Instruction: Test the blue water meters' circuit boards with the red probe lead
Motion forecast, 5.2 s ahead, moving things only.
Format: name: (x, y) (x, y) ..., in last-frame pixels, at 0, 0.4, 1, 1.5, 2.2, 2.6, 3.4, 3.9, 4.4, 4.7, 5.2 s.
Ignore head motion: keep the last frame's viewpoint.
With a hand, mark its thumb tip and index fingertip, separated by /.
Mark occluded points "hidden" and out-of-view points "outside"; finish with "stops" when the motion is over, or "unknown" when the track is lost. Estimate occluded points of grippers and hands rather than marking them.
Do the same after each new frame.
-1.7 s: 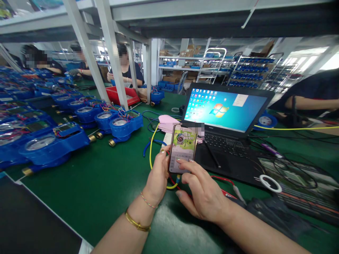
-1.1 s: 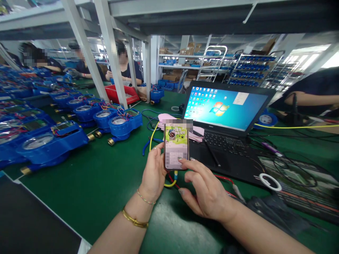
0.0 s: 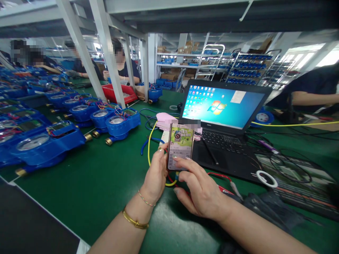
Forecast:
left hand: (163, 147)/(176, 142) (163, 147)/(176, 142) (159, 147)/(172, 140) (158, 146)/(171, 141) (165, 147)/(176, 142) (156, 145)/(169, 141) (159, 146)/(170, 140) (161, 147)/(172, 141) (162, 147)/(175, 142) (160, 147)/(172, 142) (158, 147)/(171, 142)

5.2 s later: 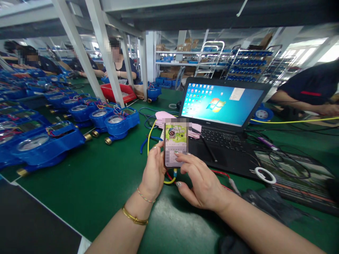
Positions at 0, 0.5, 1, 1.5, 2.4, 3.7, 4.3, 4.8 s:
left hand: (156, 145)/(170, 140) (156, 145)/(169, 140) (156, 144)/(168, 140) (164, 146)/(175, 141) (154, 145)/(167, 139) stops
right hand: (183, 182)/(180, 176) (182, 183)/(180, 178) (185, 178)/(182, 175) (183, 182)/(179, 177) (186, 179)/(183, 175) stops

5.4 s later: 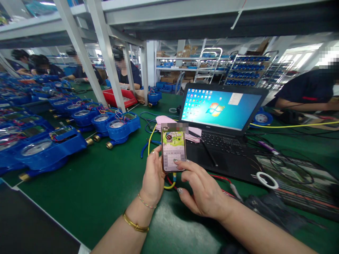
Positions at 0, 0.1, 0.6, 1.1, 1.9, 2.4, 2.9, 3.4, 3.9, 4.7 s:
right hand: (184, 188)/(180, 183) (183, 188)/(179, 182) (184, 185)/(180, 180) (185, 187)/(181, 183) (183, 190)/(180, 184) (187, 181)/(185, 178) (187, 180)/(185, 177) (187, 181)/(184, 178) (187, 182)/(184, 178) (185, 185)/(181, 180)

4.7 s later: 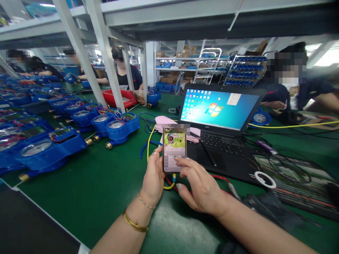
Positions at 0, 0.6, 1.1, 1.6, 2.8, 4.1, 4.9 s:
smartphone: (174, 150) (174, 149) (174, 150) (175, 150) (173, 149) (172, 149) (167, 132)
left hand: (158, 149)/(168, 144) (156, 150)/(167, 144) (155, 149)/(167, 144) (157, 150)/(168, 145) (155, 151)/(167, 144) (159, 152)/(165, 145) (158, 121)/(151, 118)
right hand: (183, 185)/(179, 180) (183, 186)/(179, 182) (184, 184)/(181, 180) (183, 187)/(179, 182) (188, 163)/(188, 155) (187, 164)/(185, 154) (187, 162)/(185, 155)

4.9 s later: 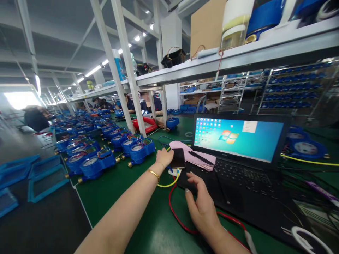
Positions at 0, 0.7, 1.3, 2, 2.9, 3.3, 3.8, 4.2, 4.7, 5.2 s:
blue water meter: (141, 151) (137, 156) (133, 240) (133, 239) (130, 234) (134, 235) (129, 235) (116, 245) stops
red probe lead: (186, 229) (186, 229) (186, 229) (186, 229) (197, 232) (200, 231) (193, 230) (168, 203) (163, 205) (161, 208)
left hand: (170, 146)/(165, 143) (140, 157)/(133, 152) outside/(122, 213) (113, 222)/(120, 215) unknown
right hand: (190, 190)/(188, 182) (188, 194)/(185, 189) (186, 197)/(184, 194) (227, 211)/(226, 205) (230, 207)/(225, 205) (236, 231)/(237, 232) (238, 232)/(251, 243) (192, 230)/(195, 234) outside (160, 234)/(162, 250)

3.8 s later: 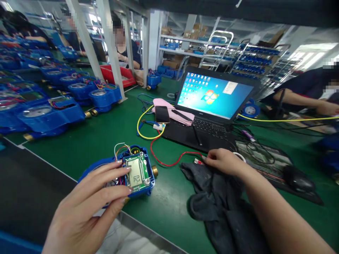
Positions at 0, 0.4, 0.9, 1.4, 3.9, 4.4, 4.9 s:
smartphone: (162, 114) (162, 114) (162, 114) (162, 114) (152, 96) (153, 98) (158, 112)
blue water meter: (121, 177) (112, 185) (112, 185) (112, 185) hidden hidden hidden
red probe lead: (174, 164) (167, 143) (164, 144) (160, 148) (146, 149) stops
left hand: (117, 199)/(129, 194) (154, 214)/(161, 215) (173, 190)/(176, 206) (165, 220)/(180, 228) unknown
right hand: (203, 159)/(210, 163) (196, 156)/(187, 162) (171, 185)/(163, 182) (169, 164)/(165, 176) (150, 108)/(163, 92) (151, 109)/(163, 92) (165, 104)/(168, 104)

